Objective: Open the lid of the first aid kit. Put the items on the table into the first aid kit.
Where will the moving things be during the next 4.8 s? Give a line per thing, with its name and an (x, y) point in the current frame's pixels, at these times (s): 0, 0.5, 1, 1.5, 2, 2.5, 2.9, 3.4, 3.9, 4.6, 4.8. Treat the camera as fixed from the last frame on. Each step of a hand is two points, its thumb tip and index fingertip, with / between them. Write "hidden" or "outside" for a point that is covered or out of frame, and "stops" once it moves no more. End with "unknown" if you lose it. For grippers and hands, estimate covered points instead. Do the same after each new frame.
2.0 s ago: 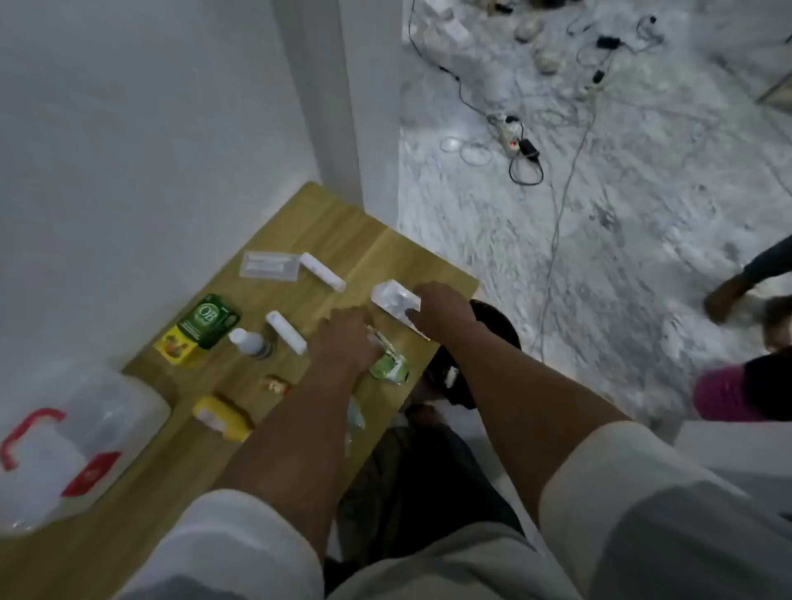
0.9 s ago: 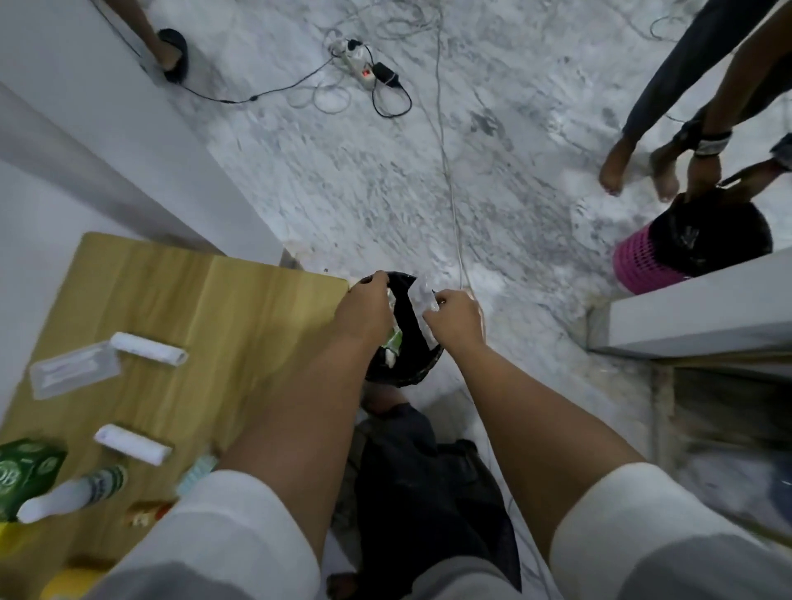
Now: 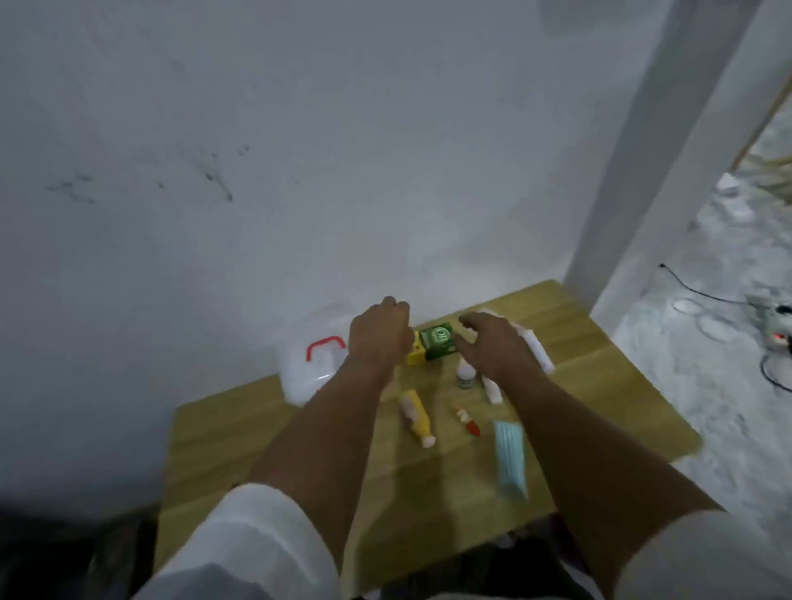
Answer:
first aid kit with clear lid and red handle: (319, 362) (335, 369) (348, 419) (357, 430) (354, 429) (357, 426) (365, 431) (364, 420) (357, 414) stops
green and yellow carton: (432, 343) (432, 343) (432, 343) (432, 343) (432, 343) (432, 343) (432, 343) (432, 343) (432, 343) (424, 353) (423, 360)
left hand: (404, 327)/(401, 316) (321, 383)/(294, 364) (335, 451)/(302, 421) (370, 498)/(317, 440) (363, 484)/(309, 438) (364, 481)/(293, 437) (362, 489)/(312, 442) (366, 481)/(315, 446) (359, 473)/(305, 435) (351, 464)/(303, 426) (350, 464)/(307, 428)
right hand: (451, 338)/(459, 323) (348, 388)/(362, 348) (365, 467)/(377, 405) (381, 491)/(373, 441) (369, 485)/(369, 437) (369, 462)/(363, 446) (347, 397)/(350, 392) (366, 361)/(383, 361) (425, 353)/(424, 337) (445, 351)/(441, 353) (444, 356)/(438, 355)

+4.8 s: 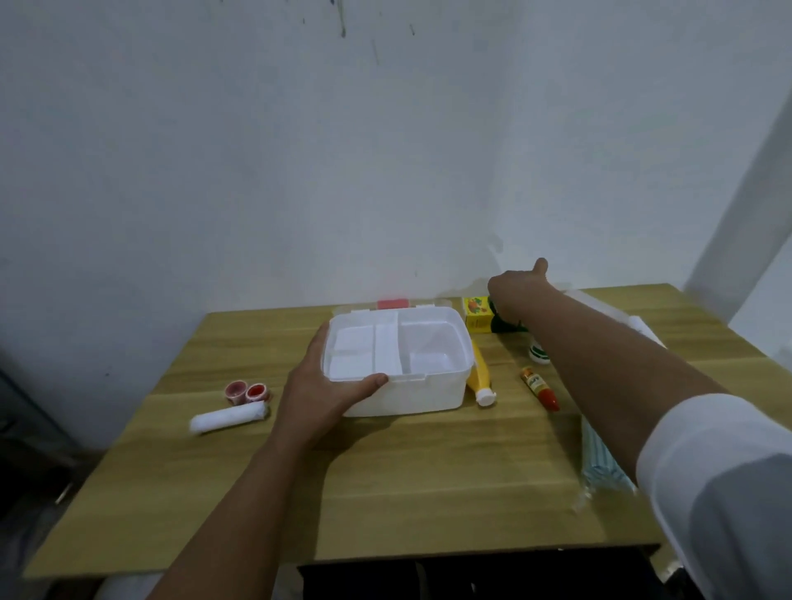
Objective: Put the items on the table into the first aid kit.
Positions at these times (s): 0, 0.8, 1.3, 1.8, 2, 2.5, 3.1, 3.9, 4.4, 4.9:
green and yellow carton: (491, 314) (444, 348) (412, 363) (416, 370) stops
clear plastic case: (594, 303) (594, 303) (594, 303) (594, 303) (594, 303) (594, 303) (530, 321) (428, 349) (416, 350) (416, 353)
right hand: (519, 308)/(512, 307) (464, 337)/(455, 317) (426, 364)/(418, 357) (428, 329)/(425, 314) (502, 267)/(498, 263) (603, 317)/(600, 304) (605, 312)/(608, 299) (454, 354)/(441, 318) (419, 369)/(415, 337) (431, 339)/(431, 317)

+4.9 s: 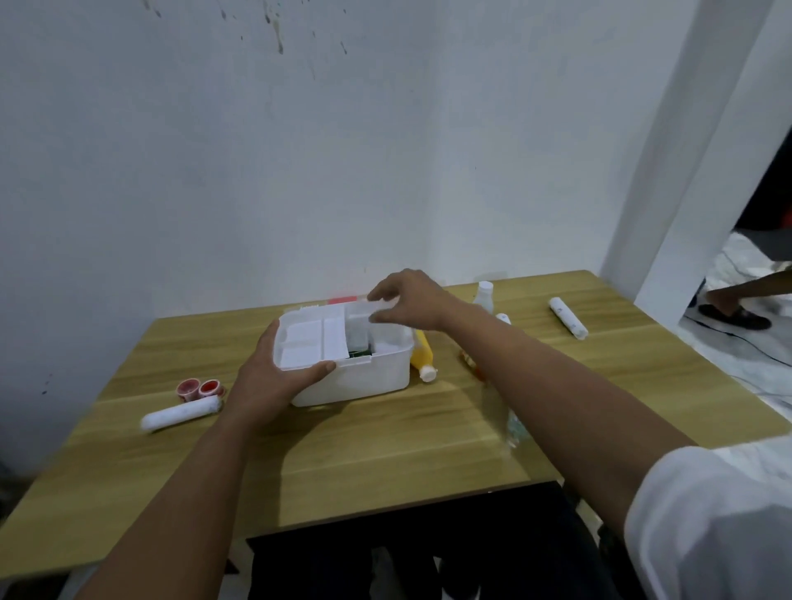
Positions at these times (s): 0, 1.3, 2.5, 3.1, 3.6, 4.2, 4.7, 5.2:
first aid kit with clear lid and red handle: (345, 353) (342, 353) (342, 351) (343, 351) (343, 350) (344, 351) (344, 349) (364, 345)
pack of blue face masks: (516, 427) (378, 336) hidden (355, 342) stops
white bottle with green label: (483, 299) (483, 299) (483, 299) (479, 317) (390, 285) (397, 335) stops
yellow bottle with white cap: (422, 355) (422, 355) (422, 355) (422, 355) (422, 355) (422, 355) (424, 346) (426, 279)
left hand: (330, 364)/(285, 317) (329, 362)/(287, 318) (329, 362)/(283, 314) (329, 362)/(287, 316) (328, 363)/(284, 317) (329, 362)/(286, 316) (327, 362)/(282, 315) (352, 355)/(314, 311)
right hand: (371, 320)/(372, 301) (388, 329)/(376, 308) (358, 355)/(353, 345) (479, 297)/(483, 285) (394, 258)/(399, 242) (408, 287)/(405, 276) (439, 356)/(442, 352) (437, 258)/(441, 242)

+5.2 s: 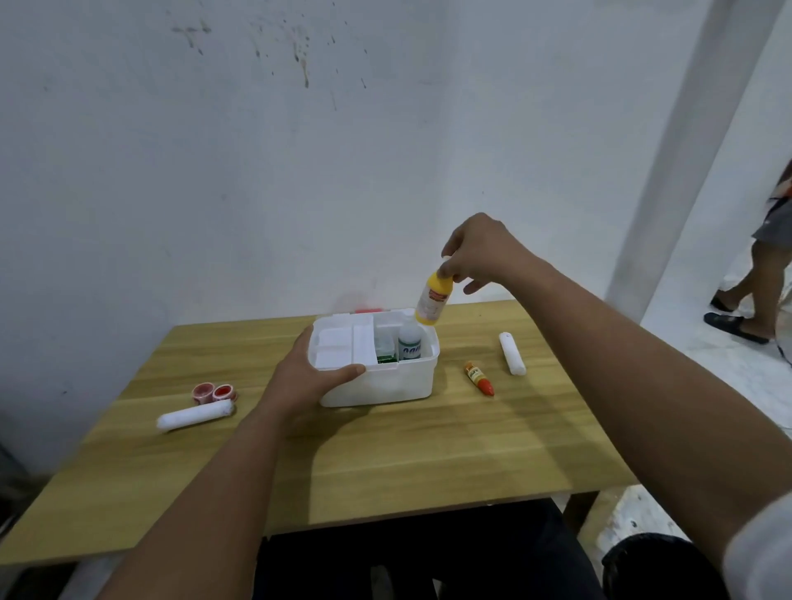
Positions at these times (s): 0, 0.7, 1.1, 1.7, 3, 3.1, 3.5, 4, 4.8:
first aid kit with clear lid and red handle: (374, 358) (379, 358) (380, 358) (379, 357) (380, 359) (382, 359) (394, 355) (420, 351) (419, 350)
yellow bottle with white cap: (434, 296) (425, 345) (463, 338) stops
small bottle with red cap: (478, 379) (478, 379) (484, 383) (414, 304) (404, 350) (404, 353) (441, 352) stops
white gauze roll: (511, 354) (511, 354) (511, 354) (511, 354) (511, 354) (511, 354) (511, 354) (529, 349) (552, 347)
white gauze roll: (570, 338) (570, 338) (570, 338) (570, 338) (570, 338) (570, 338) hidden hidden (551, 330)
left hand: (362, 366)/(327, 323) (367, 367)/(329, 322) (369, 366)/(335, 322) (368, 365)/(332, 320) (370, 367)/(331, 323) (372, 368)/(326, 324) (386, 365)/(346, 320) (410, 361)/(372, 315) (410, 361)/(370, 314)
right hand: (445, 277)/(450, 262) (422, 325)/(425, 315) (469, 380)/(479, 367) (422, 302)/(422, 294) (408, 349)/(395, 348) (398, 342)/(395, 331) (519, 320)/(536, 323) (529, 356)/(541, 369) (550, 339)/(556, 348)

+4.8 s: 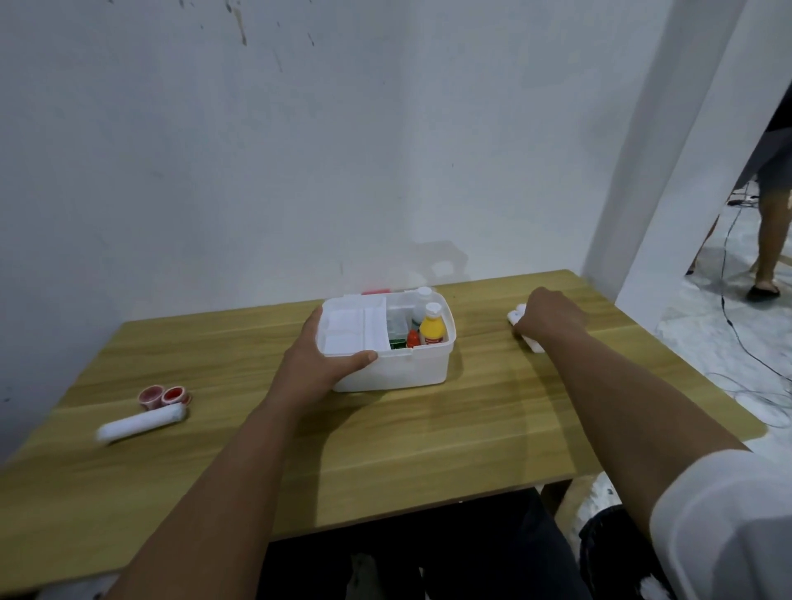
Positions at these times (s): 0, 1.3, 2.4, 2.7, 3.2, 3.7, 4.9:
white gauze roll: (526, 333) (422, 310) (423, 339) stops
white gauze roll: (526, 313) (436, 306) (443, 337) stops
white gauze roll: (142, 423) (142, 423) (142, 423) (142, 423) (142, 423) (142, 423) (197, 371)
pair of red tape rolls: (162, 396) (162, 396) (162, 396) (162, 396) (250, 362) (338, 328) (342, 350)
left hand: (375, 354)/(332, 304) (373, 361)/(335, 314) (282, 351)/(248, 324) (169, 390)/(154, 374) (208, 396)/(189, 398) (362, 335)/(347, 325) (205, 367)/(197, 394)
right hand: (525, 322)/(532, 331) (414, 326)/(435, 287) (401, 369)/(411, 305) (412, 363)/(423, 296) stops

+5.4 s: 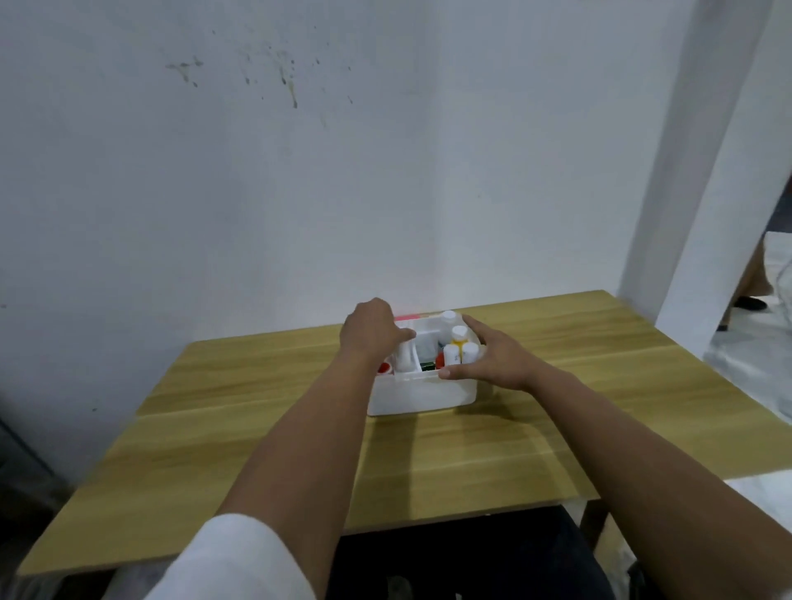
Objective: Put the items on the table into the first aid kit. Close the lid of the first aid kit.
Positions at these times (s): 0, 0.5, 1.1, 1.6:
left hand: (413, 332)/(389, 334) (349, 304)/(345, 331) (332, 261)/(346, 281) (386, 357)/(368, 331)
right hand: (439, 374)/(454, 320) (458, 302)/(461, 322) (460, 251)/(457, 273) (425, 370)/(446, 325)

